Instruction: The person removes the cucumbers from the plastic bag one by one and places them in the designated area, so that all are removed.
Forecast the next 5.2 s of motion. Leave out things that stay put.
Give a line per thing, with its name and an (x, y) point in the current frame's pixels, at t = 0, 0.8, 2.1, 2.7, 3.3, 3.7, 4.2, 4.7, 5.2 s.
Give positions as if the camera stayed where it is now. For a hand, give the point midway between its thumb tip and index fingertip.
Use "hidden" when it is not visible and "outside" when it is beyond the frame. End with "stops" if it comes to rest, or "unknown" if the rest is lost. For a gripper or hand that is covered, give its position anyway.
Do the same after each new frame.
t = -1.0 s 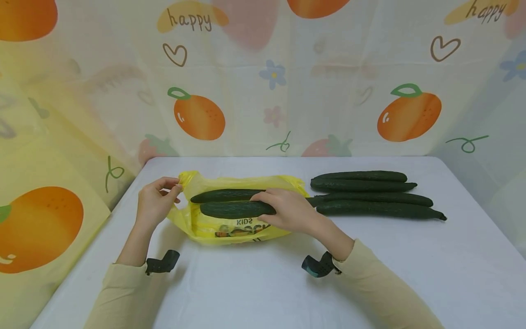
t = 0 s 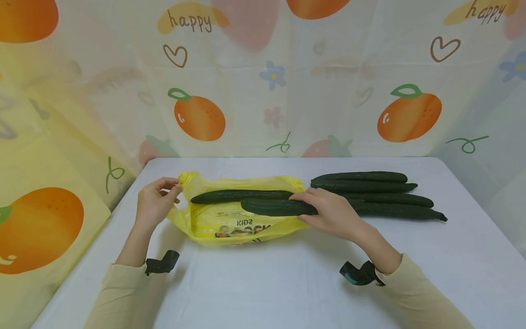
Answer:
dark green cucumber: (302, 207) (338, 210) (378, 219) (377, 223) (375, 223) stops
right hand: (290, 208) (324, 211) (367, 220) (362, 225) (362, 225) (362, 224) (363, 222) (360, 220) (356, 211)

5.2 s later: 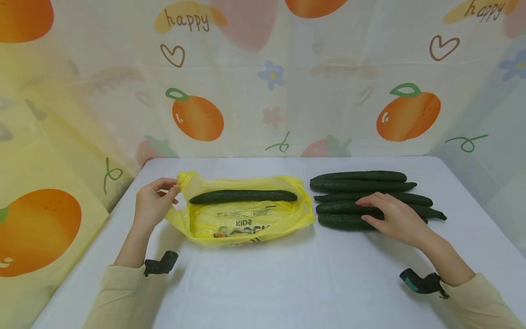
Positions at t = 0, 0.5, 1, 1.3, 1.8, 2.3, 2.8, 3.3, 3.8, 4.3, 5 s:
right hand: (355, 211) (343, 200) (321, 193) (303, 189) (277, 189) (256, 191) (244, 188) (242, 189) (242, 189) (242, 186) (242, 192)

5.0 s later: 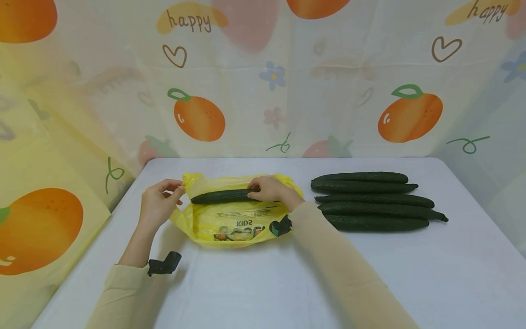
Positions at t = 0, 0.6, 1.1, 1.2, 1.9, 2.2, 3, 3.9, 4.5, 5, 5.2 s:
dark green cucumber: (245, 196) (245, 195) (244, 195) (244, 195) (243, 193) (240, 192) (235, 189) (221, 185) (228, 188) (257, 189) (269, 192)
right hand: (243, 192) (243, 194) (242, 194) (242, 194) (242, 192) (243, 191) (239, 189) (231, 186) (239, 188) (263, 190) (274, 192)

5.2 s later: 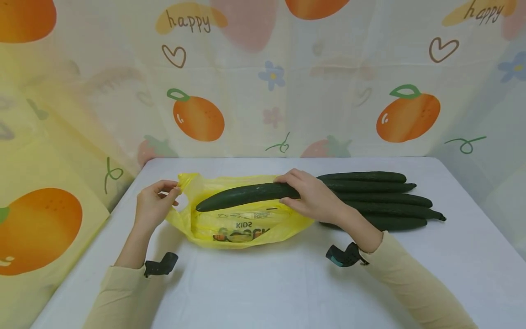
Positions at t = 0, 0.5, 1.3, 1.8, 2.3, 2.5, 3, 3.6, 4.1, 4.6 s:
dark green cucumber: (269, 191) (294, 193) (338, 204) (368, 216) (387, 228) (390, 232) (392, 235) stops
right hand: (273, 191) (297, 195) (341, 205) (370, 217) (387, 230) (389, 233) (391, 237) stops

